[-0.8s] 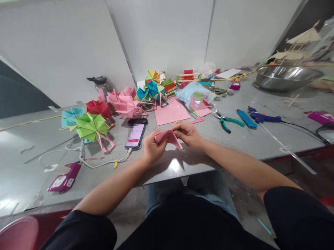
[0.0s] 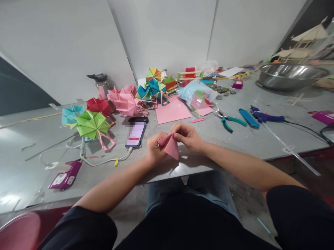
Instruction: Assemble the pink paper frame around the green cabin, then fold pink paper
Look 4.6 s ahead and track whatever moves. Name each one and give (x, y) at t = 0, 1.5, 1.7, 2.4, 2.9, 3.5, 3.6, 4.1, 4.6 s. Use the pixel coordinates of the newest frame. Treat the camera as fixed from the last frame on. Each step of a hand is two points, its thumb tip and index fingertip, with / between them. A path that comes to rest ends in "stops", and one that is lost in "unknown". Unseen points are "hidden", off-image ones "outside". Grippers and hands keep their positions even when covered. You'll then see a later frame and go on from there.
folded pink paper: (170, 145) (173, 140) (172, 141) (171, 140) (169, 138) (169, 139) (170, 139) stops
left hand: (174, 140)/(173, 140) (168, 136)/(166, 138) (169, 136)/(166, 139) (168, 137)/(165, 138) (168, 139)/(165, 141) (169, 141)/(164, 142) (170, 143)/(166, 141) (168, 135)/(167, 134) (168, 135)/(167, 137)
right hand: (173, 136)/(174, 137) (180, 131)/(178, 135) (177, 132)/(177, 135) (177, 133)/(176, 135) (176, 135)/(176, 137) (176, 133)/(177, 133) (177, 132)/(178, 133) (178, 130)/(178, 131) (176, 134)/(176, 133)

